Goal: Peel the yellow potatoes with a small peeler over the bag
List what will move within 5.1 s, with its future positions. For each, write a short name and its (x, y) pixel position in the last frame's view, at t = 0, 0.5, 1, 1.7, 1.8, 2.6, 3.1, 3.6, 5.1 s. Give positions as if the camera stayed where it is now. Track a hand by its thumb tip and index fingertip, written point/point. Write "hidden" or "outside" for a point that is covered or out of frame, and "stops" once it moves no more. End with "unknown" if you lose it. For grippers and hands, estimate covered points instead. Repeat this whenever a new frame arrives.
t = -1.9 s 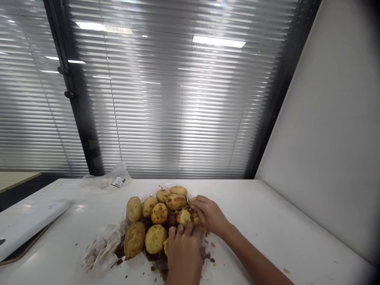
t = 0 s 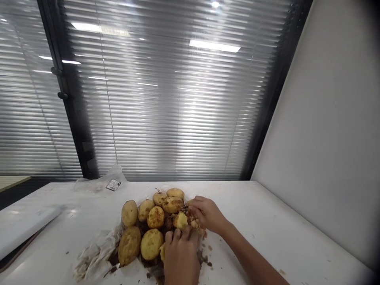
small dark peeler: (186, 207) (189, 206) (186, 219) (189, 202) (188, 211) (192, 194) (192, 198) (201, 199) (192, 198)
peanut-shaped yellow potato: (181, 221) (181, 220) (182, 222) (181, 222) (181, 222) (182, 221) (186, 228) stops
left hand: (192, 243)/(199, 236) (191, 244)/(199, 235) (191, 243)/(199, 236) (190, 242)/(199, 235) (190, 241)/(199, 236) (189, 240)/(198, 234) (171, 214)/(172, 206) (162, 201)/(170, 202) (164, 199)/(167, 199)
right hand: (193, 208)/(188, 213) (193, 207)/(190, 213) (191, 214)/(187, 220) (197, 203)/(190, 204) (193, 209)/(188, 214) (198, 198)/(192, 198) (197, 198)/(193, 200) (199, 201)/(201, 202) (198, 198)/(193, 200)

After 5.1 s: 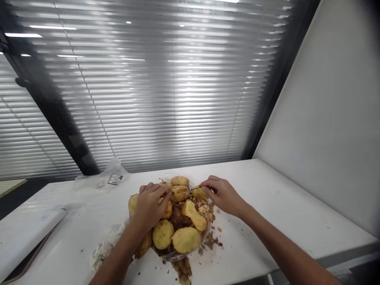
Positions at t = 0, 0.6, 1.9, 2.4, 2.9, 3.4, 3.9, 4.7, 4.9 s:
small dark peeler: (198, 187) (199, 182) (197, 188) (198, 187) (199, 184) (202, 179) (204, 178) (199, 185) (200, 197)
peanut-shaped yellow potato: (195, 216) (195, 216) (195, 216) (195, 216) (195, 216) (195, 216) (195, 216) (188, 215) (186, 214)
oval yellow potato: (186, 240) hidden (181, 260) (183, 250) (181, 232) (178, 175) (175, 183) stops
left hand: (169, 192)/(172, 190) (208, 229)/(202, 221) (197, 231)/(196, 224) (187, 262)/(180, 230) (183, 241)/(180, 204) (179, 183)/(179, 161) (186, 178)/(180, 163) (210, 236)/(204, 231) (203, 235)/(201, 234)
right hand: (204, 186)/(199, 188) (205, 182)/(200, 183) (204, 188)/(197, 189) (204, 187)/(199, 188) (207, 185)/(201, 186) (209, 180)/(203, 182) (210, 178)/(205, 180) (206, 184)/(201, 187) (202, 197)/(198, 201)

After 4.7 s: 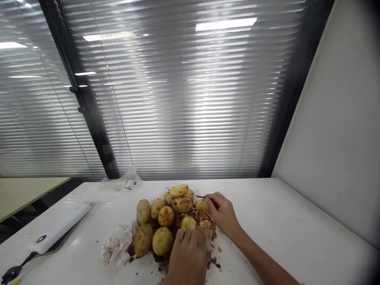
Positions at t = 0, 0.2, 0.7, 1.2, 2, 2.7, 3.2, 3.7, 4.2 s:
small dark peeler: (201, 197) (201, 209) (199, 210) (194, 227) (194, 239) (192, 232) (193, 230) (194, 231) (193, 227)
peanut-shaped yellow potato: (189, 226) (187, 225) (183, 236) (187, 237) (173, 250) (171, 249) (175, 245) (178, 234) (179, 241)
left hand: (208, 252)/(204, 246) (201, 249)/(200, 248) (183, 248)/(181, 236) (184, 249)/(180, 232) (174, 257)/(175, 241) (174, 261)/(178, 248) (177, 258)/(181, 245) (180, 238)/(181, 239) (180, 235)/(180, 235)
right hand: (207, 197)/(204, 199) (202, 209)/(199, 213) (202, 210)/(199, 215) (200, 225)/(198, 230) (199, 235)/(201, 242) (196, 235)/(197, 242) (197, 234)/(198, 241) (202, 229)/(203, 238) (200, 227)/(198, 233)

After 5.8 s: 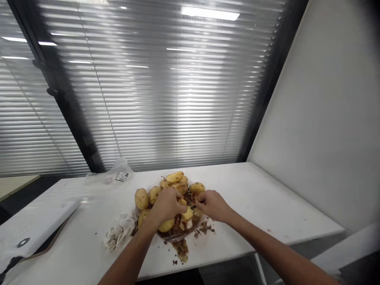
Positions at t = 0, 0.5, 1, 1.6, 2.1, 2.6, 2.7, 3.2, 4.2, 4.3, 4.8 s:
small dark peeler: (194, 206) (199, 200) (191, 221) (189, 213) (190, 212) (198, 209) (193, 208) (191, 213) (189, 214) (187, 217) (192, 214)
peanut-shaped yellow potato: (186, 211) (183, 210) (180, 206) (179, 206) (181, 207) (183, 213) (183, 212) (183, 212) (182, 217) stops
left hand: (180, 210)/(176, 209) (181, 205)/(179, 205) (177, 204)/(176, 205) (177, 205)/(174, 206) (178, 206)/(174, 207) (180, 212)/(181, 209) (179, 212)/(179, 211) (178, 214)/(171, 213) (174, 221)/(178, 218) stops
right hand: (198, 205)/(200, 213) (202, 199)/(203, 205) (197, 216)/(201, 223) (194, 213)/(195, 218) (193, 213)/(197, 217) (201, 207)/(203, 212) (198, 205)/(200, 211) (195, 209)/(200, 219) (195, 213)/(194, 223) stops

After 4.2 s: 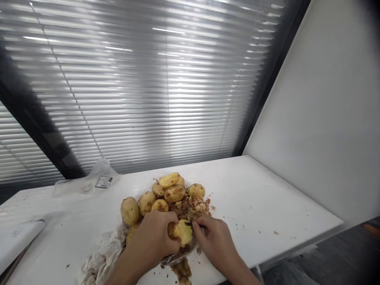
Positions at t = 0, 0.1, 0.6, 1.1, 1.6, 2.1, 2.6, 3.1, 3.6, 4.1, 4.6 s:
left hand: (173, 240)/(178, 233) (173, 241)/(177, 235) (174, 242)/(176, 236) (174, 241)/(176, 237) (173, 242)/(176, 237) (173, 243)/(174, 239) (172, 244)/(174, 240) (174, 244)/(174, 240) (174, 243)/(176, 239) (176, 246)/(175, 241) (175, 245)/(176, 242)

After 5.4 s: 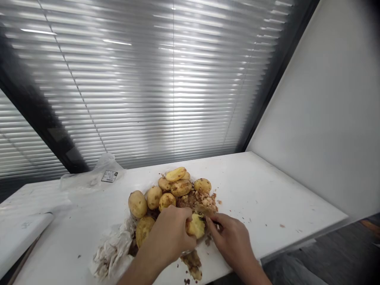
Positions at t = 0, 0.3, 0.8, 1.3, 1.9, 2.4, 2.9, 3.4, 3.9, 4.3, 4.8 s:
small dark peeler: (203, 219) (204, 217) (203, 219) (202, 224) (199, 222) (200, 216) (200, 211) (198, 218) (201, 215) (198, 222) (201, 218)
right hand: (210, 222)/(208, 229) (210, 219)/(209, 228) (211, 221)/(210, 229) (210, 219)/(210, 227) (206, 219)/(206, 227) (205, 213)/(205, 221) (207, 213)/(207, 221) (206, 216)/(205, 224) (206, 218)/(206, 225) stops

